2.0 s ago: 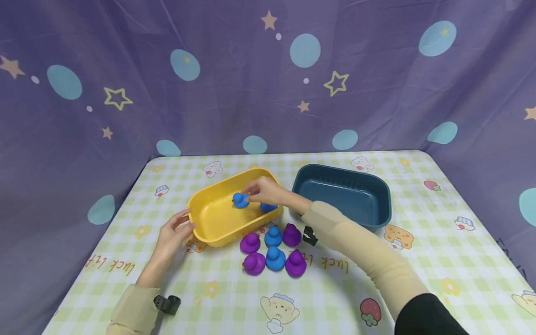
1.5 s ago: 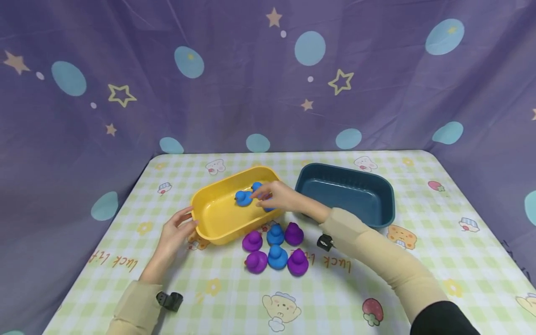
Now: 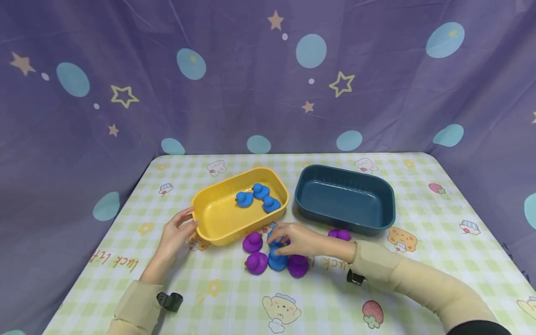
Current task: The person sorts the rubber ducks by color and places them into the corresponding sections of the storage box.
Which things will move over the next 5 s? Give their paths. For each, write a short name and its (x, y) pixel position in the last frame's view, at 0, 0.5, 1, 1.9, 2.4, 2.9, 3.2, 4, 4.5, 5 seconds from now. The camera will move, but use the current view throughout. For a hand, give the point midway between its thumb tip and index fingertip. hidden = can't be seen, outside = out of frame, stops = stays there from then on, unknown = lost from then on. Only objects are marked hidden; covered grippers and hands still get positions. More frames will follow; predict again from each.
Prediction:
blue rubber duck: (277, 260) (277, 259) (276, 259) (276, 258) (276, 250) (275, 244) (272, 239) (264, 223) (260, 211) (256, 205)
right hand: (265, 249) (266, 253) (265, 255) (266, 253) (266, 248) (265, 240) (264, 235) (256, 220) (251, 207) (247, 202)

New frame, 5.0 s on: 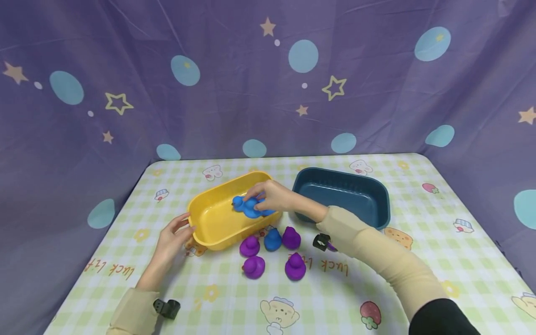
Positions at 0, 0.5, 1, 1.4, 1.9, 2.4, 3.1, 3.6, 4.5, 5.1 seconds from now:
right hand: (243, 205) (241, 204) (241, 208) (242, 212) (241, 214) (242, 215) (240, 214) (240, 211) (243, 212) (248, 215)

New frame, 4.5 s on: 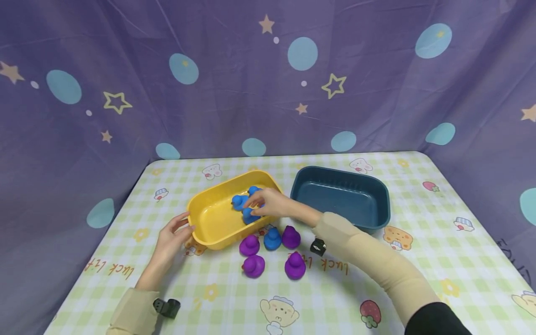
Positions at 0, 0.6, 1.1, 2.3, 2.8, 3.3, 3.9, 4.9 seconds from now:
right hand: (242, 211) (247, 215) (254, 225) (263, 235) stops

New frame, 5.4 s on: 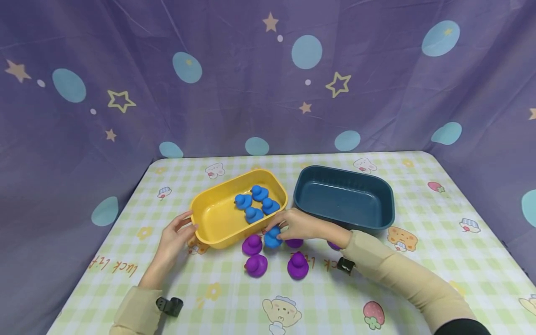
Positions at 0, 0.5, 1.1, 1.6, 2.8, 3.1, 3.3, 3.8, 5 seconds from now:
blue rubber duck: (272, 238) (268, 237) (259, 232) (249, 226) (234, 217) (229, 216) (228, 217) (229, 219) (232, 223)
right hand: (265, 235) (261, 235) (252, 230) (244, 222) (227, 212) (223, 212) (222, 214) (222, 216) (224, 221)

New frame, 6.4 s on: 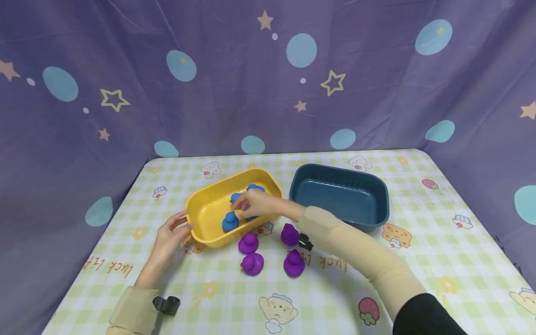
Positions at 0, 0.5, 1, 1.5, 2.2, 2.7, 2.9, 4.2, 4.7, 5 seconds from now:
left hand: (185, 216) (181, 211) (199, 210) (226, 224) (245, 250) (245, 259) (245, 262) (245, 265) (247, 262) (250, 257)
right hand: (231, 214) (245, 213) (273, 205) (306, 199) (343, 198) (361, 198) (366, 198) (378, 202) stops

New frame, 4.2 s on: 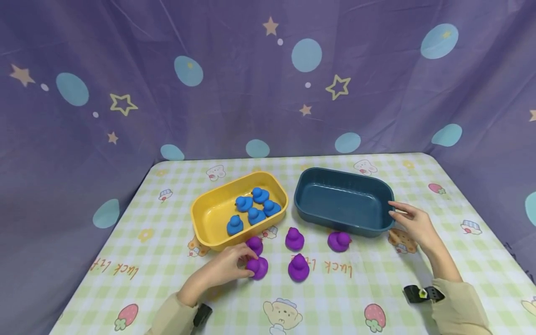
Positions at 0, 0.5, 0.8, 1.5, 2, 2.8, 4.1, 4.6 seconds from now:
purple rubber duck: (258, 268) (259, 266) (262, 261) (272, 244) (282, 227) (301, 205) (320, 191) (321, 192)
left hand: (250, 268) (252, 265) (255, 260) (264, 242) (274, 225) (294, 203) (315, 188) (315, 190)

